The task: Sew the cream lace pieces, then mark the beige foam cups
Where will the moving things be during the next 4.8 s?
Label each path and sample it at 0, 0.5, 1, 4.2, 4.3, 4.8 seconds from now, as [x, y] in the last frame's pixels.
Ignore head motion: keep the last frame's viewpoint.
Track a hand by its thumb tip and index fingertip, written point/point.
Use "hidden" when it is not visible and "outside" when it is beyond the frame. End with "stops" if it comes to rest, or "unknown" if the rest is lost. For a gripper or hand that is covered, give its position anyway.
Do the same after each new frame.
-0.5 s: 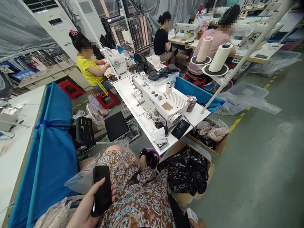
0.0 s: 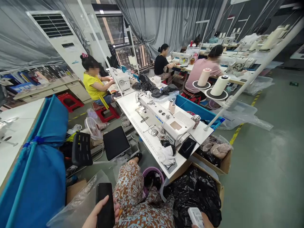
black smartphone: [105, 205] [111, 140] [107, 121] hidden hidden hidden
small white plastic box with blue label: hidden [147, 151] [153, 145] [144, 131] stops
left hand: [112, 197]/[115, 197] [115, 139]/[116, 140] [109, 116]/[114, 121] unknown

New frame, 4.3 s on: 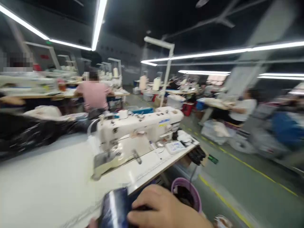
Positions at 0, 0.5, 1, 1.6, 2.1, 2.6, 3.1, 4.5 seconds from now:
black smartphone: hidden hidden [131, 198] [129, 206] [127, 205] [126, 206] [126, 210] [127, 210]

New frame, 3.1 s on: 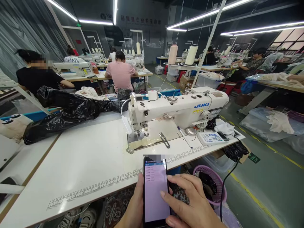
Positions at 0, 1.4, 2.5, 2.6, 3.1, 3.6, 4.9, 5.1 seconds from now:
black smartphone: [156, 191] [157, 190] [157, 191] [157, 192] [152, 185] [152, 186] [155, 191] [154, 191]
left hand: [143, 171]/[167, 188] [146, 174]/[164, 175] [146, 173]/[170, 182] [146, 174]/[170, 180] [140, 168]/[163, 182] [140, 167]/[163, 180] [145, 175]/[167, 178] [144, 173]/[167, 176]
right hand: [166, 212]/[161, 194] [175, 189]/[171, 181] [175, 195]/[168, 184] [175, 194]/[167, 180] [166, 220]/[160, 213] [166, 217]/[160, 192] [174, 191]/[166, 174] [175, 190]/[166, 175]

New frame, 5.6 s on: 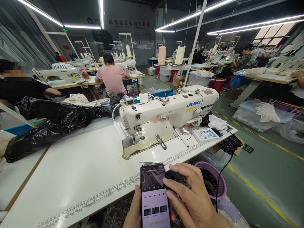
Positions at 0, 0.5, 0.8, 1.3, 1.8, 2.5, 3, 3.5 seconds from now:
left hand: [140, 179]/[169, 194] [140, 184]/[167, 197] [144, 185]/[162, 188] unknown
right hand: [177, 187]/[166, 181] [170, 182]/[161, 175] [171, 187]/[163, 171] [174, 190]/[164, 178] [175, 188]/[165, 182] [172, 194]/[162, 189] [172, 193]/[162, 183] [169, 208]/[168, 209]

